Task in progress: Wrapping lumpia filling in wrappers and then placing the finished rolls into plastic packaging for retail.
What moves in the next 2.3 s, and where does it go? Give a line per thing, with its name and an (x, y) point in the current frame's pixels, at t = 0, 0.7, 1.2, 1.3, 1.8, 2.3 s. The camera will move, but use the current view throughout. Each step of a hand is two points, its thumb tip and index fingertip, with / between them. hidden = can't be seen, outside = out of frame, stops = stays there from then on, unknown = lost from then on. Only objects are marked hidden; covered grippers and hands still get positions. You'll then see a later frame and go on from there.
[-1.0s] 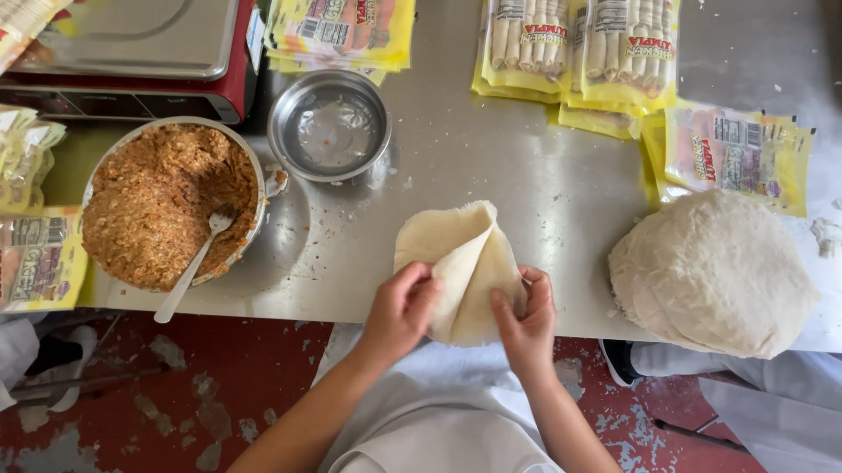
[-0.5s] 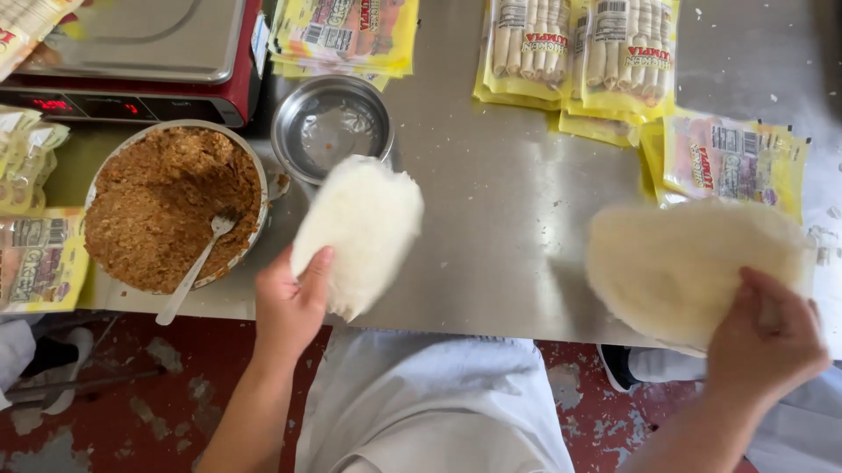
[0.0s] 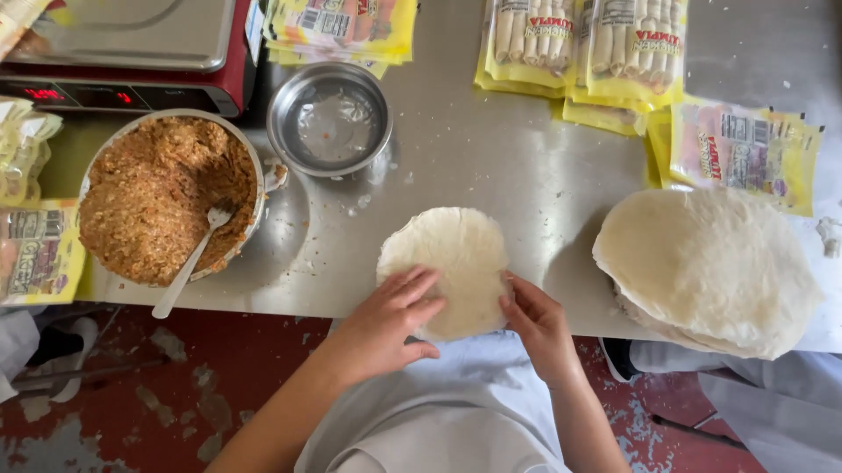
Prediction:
thin stack of round lumpia wrappers: (445, 271) (459, 282) (436, 276) (432, 275) (454, 283) (459, 278)
left hand: (440, 348)/(446, 302) (464, 340)/(462, 335) (471, 280)/(473, 276) (480, 277)/(477, 274) (448, 290)/(446, 288) (417, 275)/(408, 271)
right hand: (508, 297)/(495, 280) (503, 288)/(509, 266) (502, 269)/(506, 258) (497, 276)/(500, 266) (505, 279)/(499, 273) (529, 266)/(518, 274)

